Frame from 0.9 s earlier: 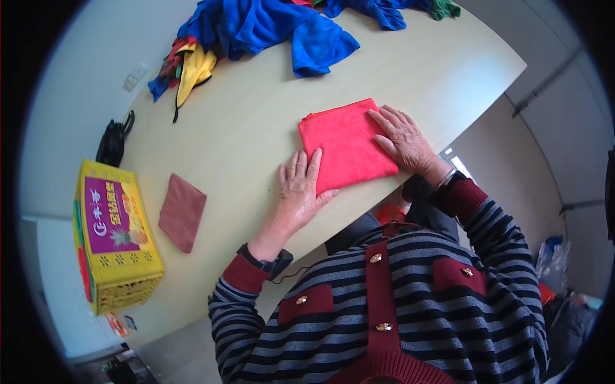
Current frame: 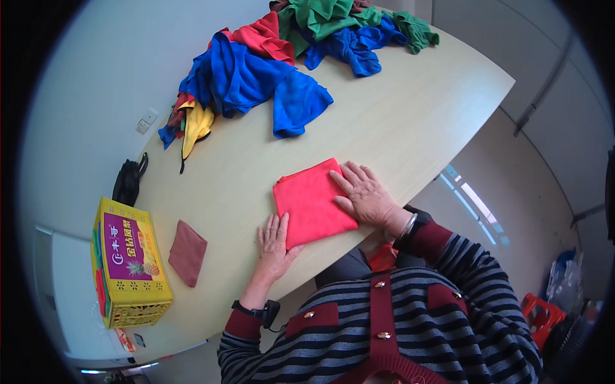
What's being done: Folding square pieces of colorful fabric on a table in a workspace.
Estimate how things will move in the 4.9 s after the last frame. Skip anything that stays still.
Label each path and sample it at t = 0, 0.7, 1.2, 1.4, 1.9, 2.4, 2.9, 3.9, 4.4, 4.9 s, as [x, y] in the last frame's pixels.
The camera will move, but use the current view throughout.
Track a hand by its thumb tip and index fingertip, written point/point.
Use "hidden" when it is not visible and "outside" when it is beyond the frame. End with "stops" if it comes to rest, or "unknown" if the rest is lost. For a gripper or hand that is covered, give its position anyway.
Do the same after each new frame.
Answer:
folded bright red cloth: [313, 203] [313, 203] [313, 203] [313, 203] [316, 208] [319, 206] [319, 205] [316, 209] [317, 210] [296, 255]
left hand: [302, 245]/[283, 214] [292, 234]/[274, 225] [297, 242]/[278, 230] [292, 246]/[269, 236] [283, 206]/[276, 204] [283, 199]/[273, 197] [283, 193]/[273, 194] [309, 223]/[296, 205] [287, 222]/[272, 211] [298, 284]/[313, 274]
right hand: [337, 199]/[335, 170] [338, 199]/[333, 173] [339, 199]/[332, 175] [332, 200]/[327, 174] [318, 193]/[315, 168] [324, 167]/[326, 161] [325, 166]/[328, 161] [311, 221]/[303, 193] [316, 203]/[312, 175] [296, 252]/[285, 228]

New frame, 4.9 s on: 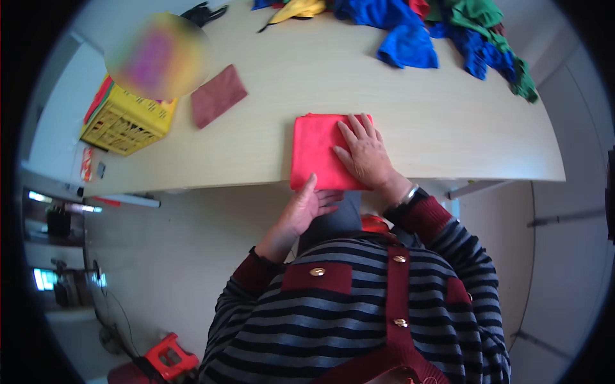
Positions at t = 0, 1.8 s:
folded bright red cloth: [330, 152] [203, 66]
left hand: [316, 176]/[331, 180] [179, 58]/[187, 59]
right hand: [336, 146]/[342, 120] [382, 147]/[382, 134]

